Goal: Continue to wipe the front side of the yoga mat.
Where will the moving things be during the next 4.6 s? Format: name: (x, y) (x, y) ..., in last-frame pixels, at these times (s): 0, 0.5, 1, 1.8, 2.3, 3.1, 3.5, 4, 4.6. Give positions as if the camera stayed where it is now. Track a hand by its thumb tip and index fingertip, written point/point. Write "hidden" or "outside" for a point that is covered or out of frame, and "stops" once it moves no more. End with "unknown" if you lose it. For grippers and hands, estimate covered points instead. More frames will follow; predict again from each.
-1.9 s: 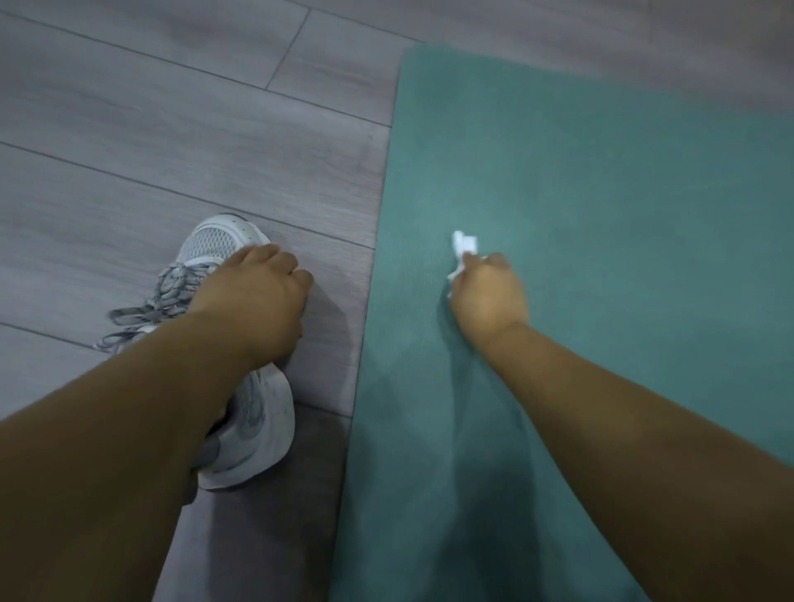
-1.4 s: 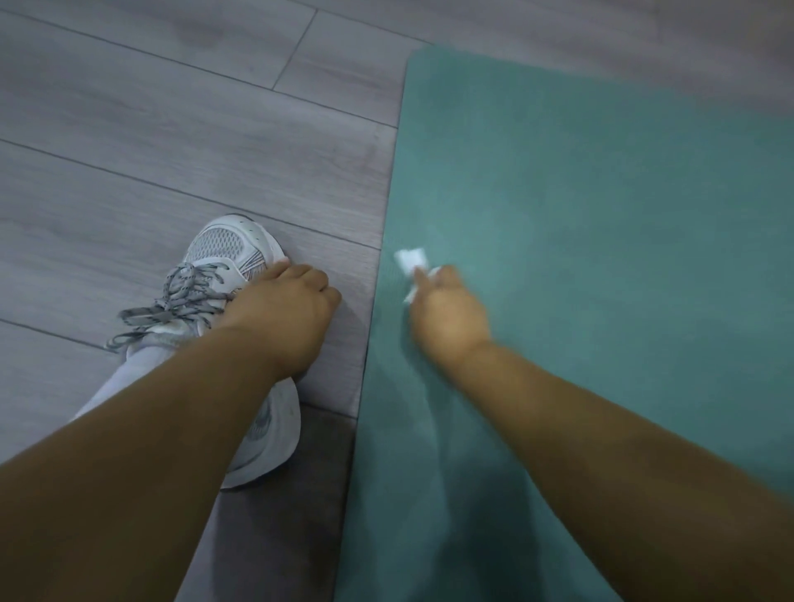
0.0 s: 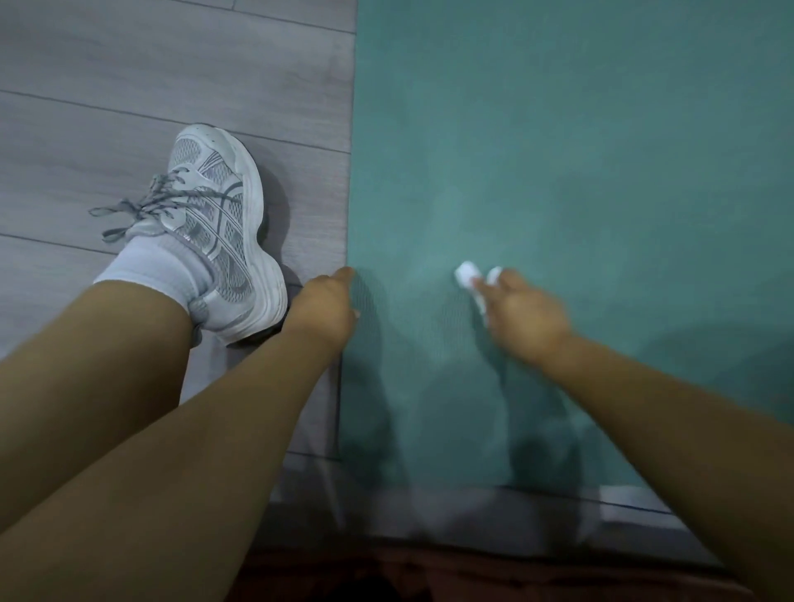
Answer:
green yoga mat: (583, 186) (583, 186) (583, 186) (583, 186) (583, 186) (711, 253) (765, 281) (780, 288) (761, 264)
white wipe: (474, 278) (351, 374) (365, 407) (546, 348) (469, 427) (526, 428) (521, 439) (522, 446) (539, 424)
left hand: (352, 310)/(347, 273) (335, 308)/(351, 279) (338, 308)/(346, 277) (368, 363)/(361, 303) (364, 370)/(366, 315) (355, 360)/(366, 338) (359, 360)/(372, 332) (396, 330)/(387, 293) (381, 306)/(416, 276)
right hand: (479, 286)/(470, 261) (373, 393)/(366, 386) (381, 434)/(366, 408) (539, 365)/(533, 331) (479, 466)/(466, 435) (547, 491)/(530, 426) (550, 494)/(541, 478) (558, 536)/(548, 477) (560, 463)/(534, 408)

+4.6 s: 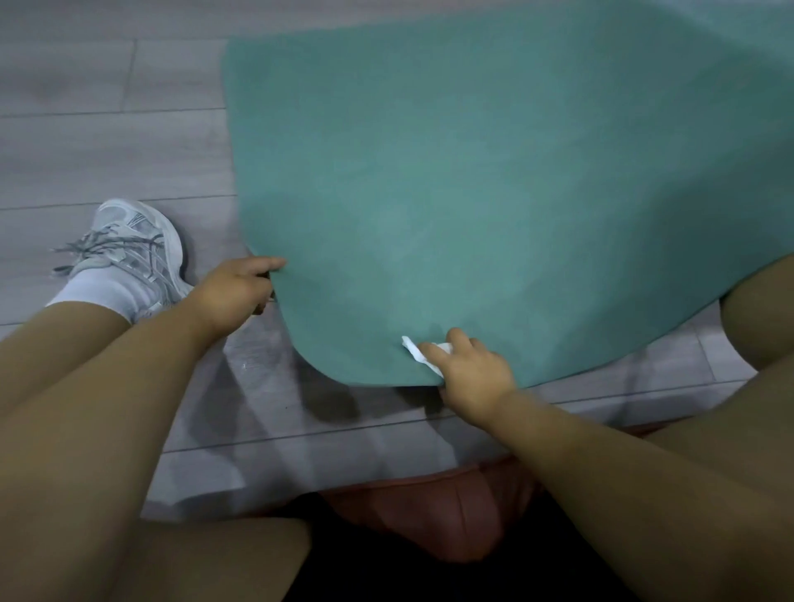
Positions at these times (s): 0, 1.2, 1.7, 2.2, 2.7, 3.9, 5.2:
green yoga mat: (509, 186) outside (763, 55) (793, 110) (733, 123) outside outside
white wipe: (426, 354) hidden outside outside (731, 292) outside (678, 294)
left hand: (265, 288)/(291, 262) (221, 43)/outside (589, 120)/(717, 44) (691, 213)/(724, 208) (652, 267)/(625, 254) outside (539, 197)/(517, 176)

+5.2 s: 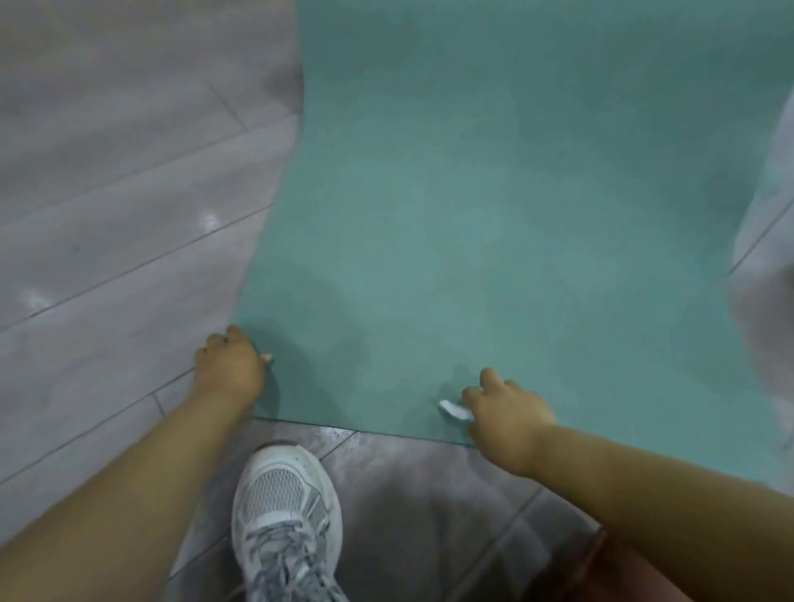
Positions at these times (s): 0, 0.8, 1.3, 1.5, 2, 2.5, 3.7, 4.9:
green yoga mat: (515, 199) (528, 190) (531, 186) (535, 178) (549, 185) (570, 162) hidden hidden
white wipe: (455, 410) (485, 407) (479, 406) (565, 389) (598, 385) (420, 400) hidden hidden
left hand: (265, 356)/(229, 341) (270, 345)/(263, 341) (289, 385)/(292, 357) (293, 392)/(281, 308) (333, 322)/(336, 315) (314, 349)/(328, 330) outside unknown
right hand: (476, 415)/(470, 400) (509, 412)/(500, 397) (504, 409)/(470, 381) (587, 421)/(559, 392) (614, 405)/(567, 369) (434, 421)/(431, 399) unknown

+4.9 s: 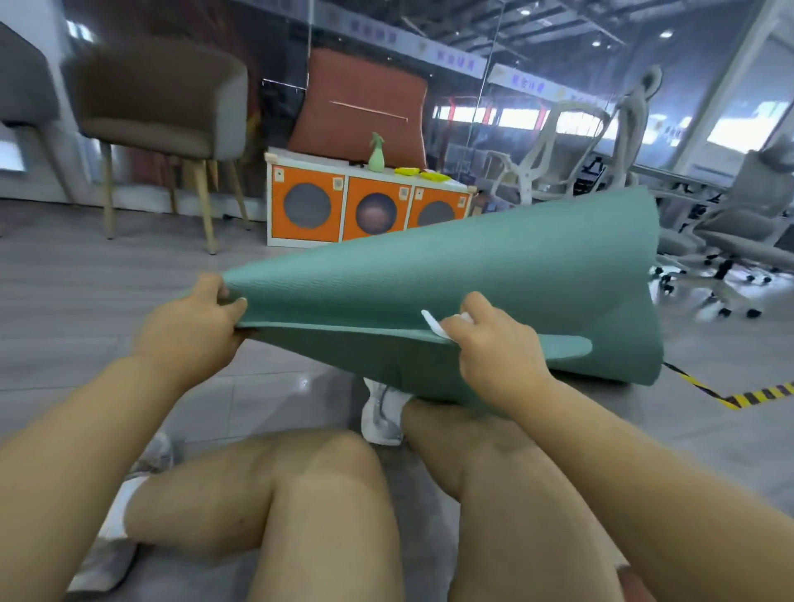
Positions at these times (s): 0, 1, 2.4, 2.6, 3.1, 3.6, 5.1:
green yoga mat: (484, 273) (430, 318) (449, 358) (443, 354) (439, 349) (428, 330) (436, 343)
white wipe: (439, 325) (629, 359) (440, 415) (427, 400) (478, 404) (455, 380) (500, 344)
left hand: (232, 343)/(226, 324) (399, 368)/(420, 359) (380, 407)/(396, 392) (381, 384)/(389, 373) (345, 350)/(358, 318) (298, 301)/(318, 277) (344, 364)/(326, 371)
right hand: (476, 349)/(458, 345) (660, 395)/(653, 379) (435, 428)/(446, 388) (404, 415)/(429, 373) (472, 410)/(468, 392) (446, 390)/(435, 361) (501, 374)/(469, 335)

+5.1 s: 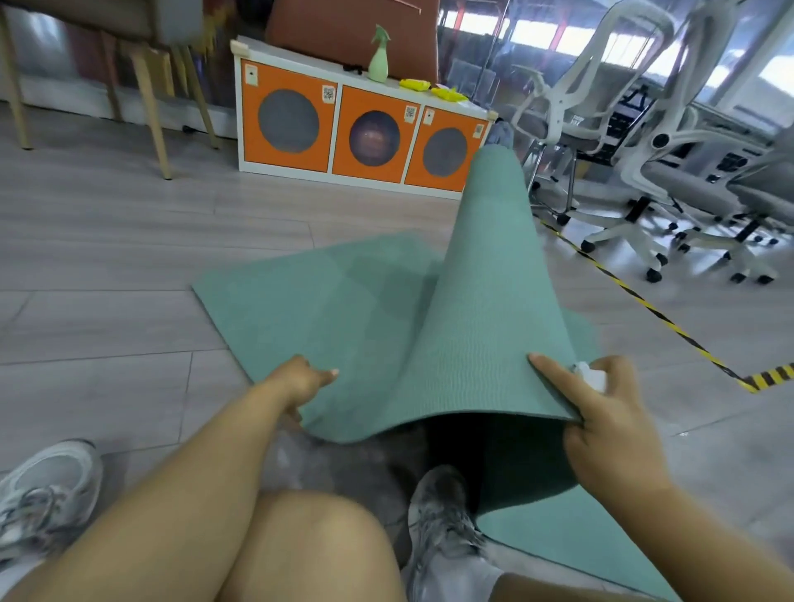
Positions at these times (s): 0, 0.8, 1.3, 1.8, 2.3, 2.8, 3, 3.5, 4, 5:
green yoga mat: (459, 329) (446, 345) (449, 354) (443, 340) (209, 286) (254, 363) (254, 363) (254, 363) (390, 361) (361, 355)
white wipe: (591, 376) (529, 431) (532, 443) (514, 411) (349, 384) hidden hidden hidden (583, 461) (556, 433)
left hand: (338, 366)/(312, 369) (364, 442)/(324, 422) (341, 437)/(293, 392) (302, 334)/(314, 300) outside outside outside (371, 412)/(354, 394) (462, 503)/(461, 468) (388, 461)/(415, 453)
right hand: (586, 421)/(538, 355) (549, 493)/(506, 439) (546, 508)/(510, 454) (526, 474)/(488, 421) (348, 417)/(312, 368) (282, 513)/(276, 442) (345, 490)/(344, 440) (577, 415)/(577, 383) (583, 466)/(580, 458) (558, 456)/(540, 442)

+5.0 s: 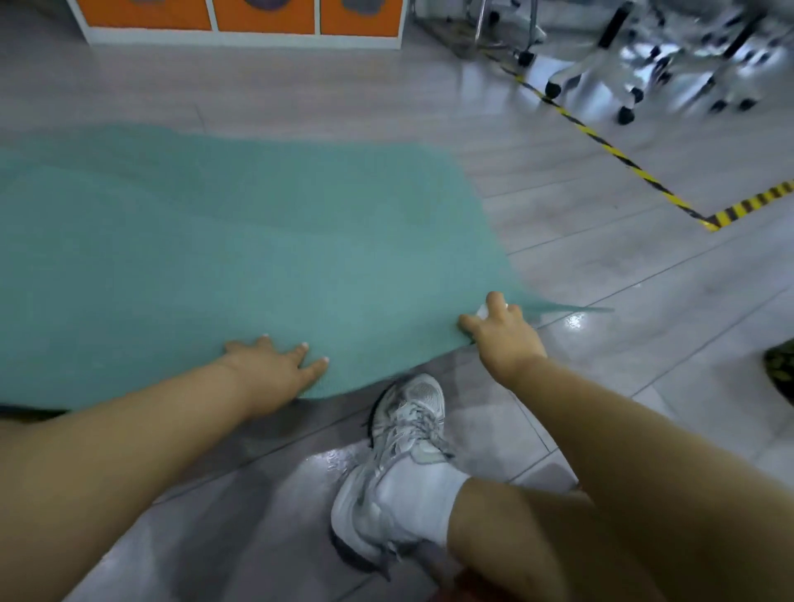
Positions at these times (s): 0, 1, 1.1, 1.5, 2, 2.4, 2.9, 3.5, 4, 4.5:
green yoga mat: (242, 261) (321, 297) (384, 290) stops
white wipe: (485, 310) (513, 405) (530, 394) (538, 399) (486, 426) (456, 424) (480, 392) (486, 401) (493, 390) (531, 384)
left hand: (287, 375)/(325, 359) (367, 443)/(353, 418) (378, 429)/(362, 412) (405, 401)/(383, 388) (404, 401)/(381, 387) (406, 391)/(392, 359) (402, 373)/(391, 356) (402, 372)/(393, 355) (402, 372)/(391, 355) (401, 373)/(387, 348)
right hand: (485, 334)/(467, 322) (520, 403)/(532, 377) (535, 393)/(548, 382) (535, 405)/(547, 413) (482, 435)/(480, 424) (460, 435)/(452, 418) (472, 399)/(476, 378) (510, 380)/(523, 378) (494, 386)/(502, 372) (535, 378)/(537, 367)

